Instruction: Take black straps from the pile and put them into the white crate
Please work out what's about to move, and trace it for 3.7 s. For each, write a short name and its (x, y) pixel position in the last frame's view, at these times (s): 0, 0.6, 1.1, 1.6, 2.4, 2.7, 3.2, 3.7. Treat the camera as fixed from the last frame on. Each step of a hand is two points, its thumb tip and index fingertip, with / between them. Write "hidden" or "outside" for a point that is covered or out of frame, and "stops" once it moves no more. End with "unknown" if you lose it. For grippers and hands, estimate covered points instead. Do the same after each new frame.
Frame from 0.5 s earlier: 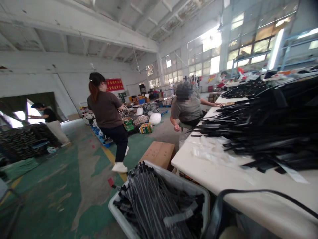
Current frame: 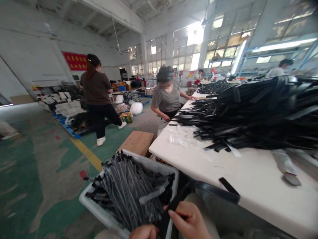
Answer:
black strap: (199, 185) (184, 207) outside (187, 204) outside (175, 233) (171, 226) (177, 236)
translucent plastic sleeve: hidden hidden hidden hidden hidden hidden outside (168, 237)
right hand: (168, 210)/(169, 220) outside (156, 218)/(153, 227) (168, 201)/(164, 217) (160, 233)/outside (164, 230)/(165, 235) (169, 221)/(173, 228) (173, 232)/(171, 223)

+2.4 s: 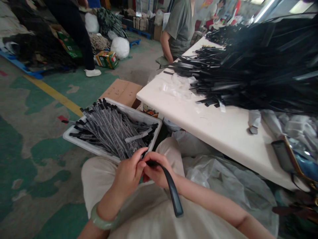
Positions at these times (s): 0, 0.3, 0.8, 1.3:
black strap: (165, 173) (155, 162) (151, 157) (156, 164)
translucent plastic sleeve: hidden hidden (133, 165) (148, 164)
left hand: (142, 160)/(145, 149) (140, 157)/(144, 146) (141, 166)/(136, 166) (153, 168)/(144, 167)
right hand: (141, 163)/(142, 166) (145, 161)/(145, 163) (151, 155)/(152, 159) (154, 162)/(153, 156)

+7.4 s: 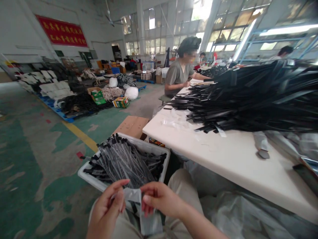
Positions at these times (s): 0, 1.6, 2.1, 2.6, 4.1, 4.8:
translucent plastic sleeve: (142, 207) hidden hidden (149, 198) hidden hidden
black strap: hidden hidden hidden (233, 117) (200, 185) (196, 175)
right hand: (146, 199)/(137, 195) (177, 181)/(186, 189) unknown

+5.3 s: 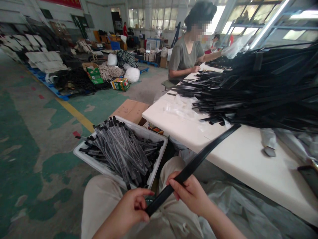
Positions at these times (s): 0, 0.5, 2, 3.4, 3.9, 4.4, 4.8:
translucent plastic sleeve: hidden hidden (149, 187) (133, 178) (129, 170) (131, 171) (160, 182)
black strap: (195, 165) (196, 161) (215, 173) (212, 152) (220, 142) (218, 150) (213, 164)
left hand: (148, 224)/(153, 196) (153, 217)/(157, 192) (149, 188)/(145, 199) (167, 159)/(161, 166) (98, 185)/(98, 192) (97, 172)/(97, 164) (164, 179)/(156, 192)
right hand: (170, 180)/(167, 187) (171, 175)/(170, 183) (188, 169)/(182, 168) (159, 157)/(162, 159) (182, 148)/(183, 152) (178, 154)/(179, 156) (181, 167)/(173, 162)

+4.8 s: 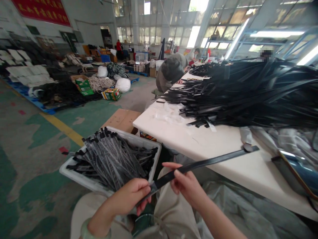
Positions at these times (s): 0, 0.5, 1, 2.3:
black strap: (199, 165) (187, 175) (164, 157) (144, 169)
left hand: (155, 185)/(149, 200) (157, 189)/(151, 204) (135, 160)/(137, 175) (132, 159)/(130, 179)
right hand: (171, 172)/(164, 168) (168, 175)/(162, 176) (159, 154)/(155, 160) (148, 158)/(154, 165)

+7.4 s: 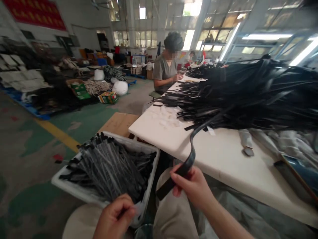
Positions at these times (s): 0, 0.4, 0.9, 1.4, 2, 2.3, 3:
black strap: (192, 143) (192, 158) (192, 162) (192, 163) (186, 180) (187, 188) (176, 204)
translucent plastic sleeve: (137, 211) (135, 220) (136, 229) (138, 217) (141, 219) (146, 216) hidden
left hand: (136, 206)/(131, 220) (132, 218)/(126, 231) (140, 224)/(135, 230) (140, 217)/(135, 223) (142, 225)/(142, 226) (141, 221)/(148, 219) (140, 214)/(137, 225)
right hand: (172, 174)/(173, 176) (159, 193)/(159, 191) (156, 201)/(158, 198) (155, 196)/(158, 194) (145, 227)/(144, 210) (160, 192)/(156, 204) (172, 199)/(164, 199)

